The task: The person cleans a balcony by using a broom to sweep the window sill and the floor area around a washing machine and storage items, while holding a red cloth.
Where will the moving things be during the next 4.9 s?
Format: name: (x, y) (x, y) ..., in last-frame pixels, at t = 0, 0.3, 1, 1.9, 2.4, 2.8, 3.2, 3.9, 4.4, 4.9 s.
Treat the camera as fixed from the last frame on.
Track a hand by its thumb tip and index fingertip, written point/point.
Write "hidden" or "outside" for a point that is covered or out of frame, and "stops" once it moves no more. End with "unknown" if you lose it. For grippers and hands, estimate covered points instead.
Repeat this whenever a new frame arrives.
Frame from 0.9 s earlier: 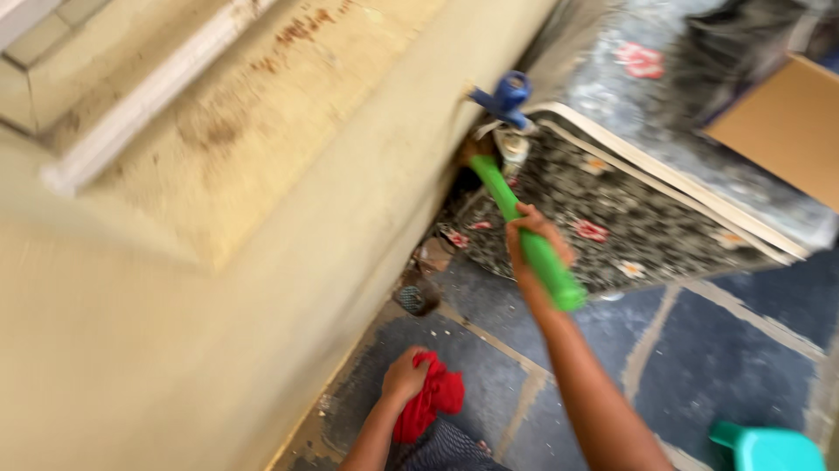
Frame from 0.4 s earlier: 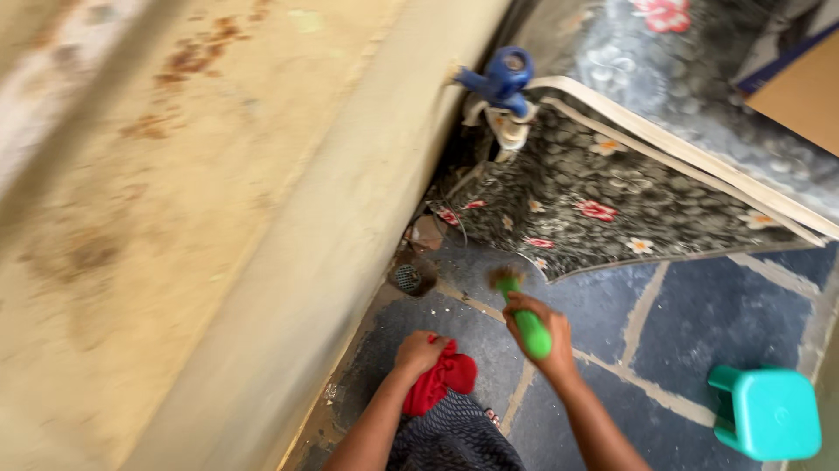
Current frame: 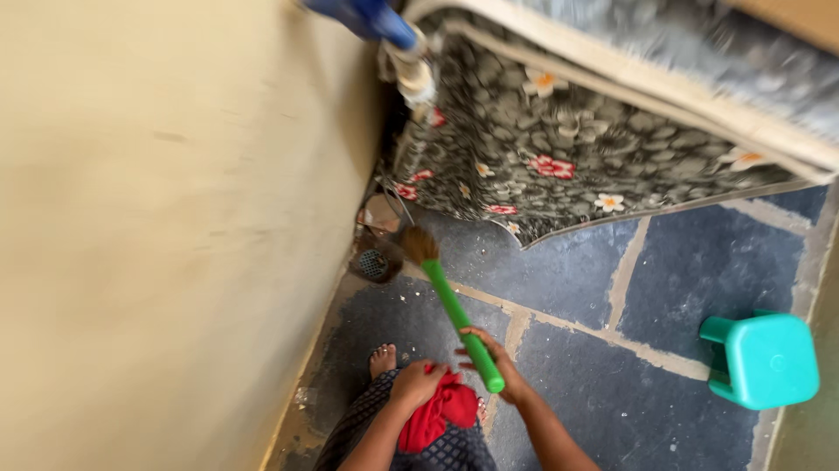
green-handled straw broom: (447, 298) (439, 323) (487, 212) (549, 310) (475, 317) (432, 298) (441, 295) (467, 318) (651, 389) (811, 456)
red cloth: (439, 408) (424, 387) (434, 386) (428, 393) (421, 400) (418, 396) (420, 396) (397, 392) (446, 385) (602, 387)
left hand: (446, 363)/(439, 368) (424, 352)/(418, 352) (432, 360)/(427, 359) (424, 362)/(421, 361) (419, 367)/(414, 366) (412, 364)/(409, 366) (413, 363)/(410, 366) (391, 361)/(386, 361) (446, 350)/(441, 347) (627, 347)/(611, 335)
right hand: (474, 343)/(465, 331) (457, 330)/(461, 328) (498, 223)/(484, 202) (560, 349)/(569, 319) (486, 354)/(494, 337) (438, 340)/(456, 317) (441, 346)/(461, 315) (453, 368)/(476, 342) (614, 421)/(622, 420) outside

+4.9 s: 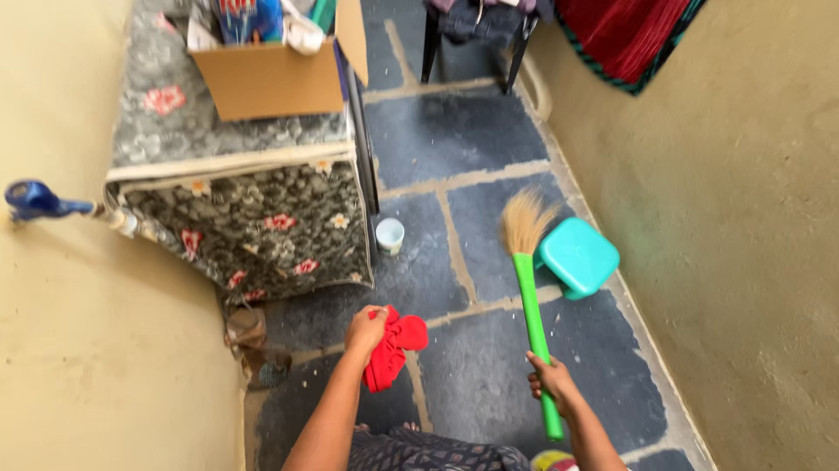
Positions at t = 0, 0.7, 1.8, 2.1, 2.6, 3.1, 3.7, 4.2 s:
green-handled straw broom: (531, 307) (505, 153) outside outside outside outside outside outside
red cloth: (393, 344) (422, 170) (385, 22) outside outside outside outside outside
left hand: (385, 309)/(382, 310) (420, 142)/(416, 146) outside/(367, 5) outside outside outside outside outside
right hand: (527, 353)/(533, 361) (507, 178)/(511, 184) outside outside outside outside outside outside

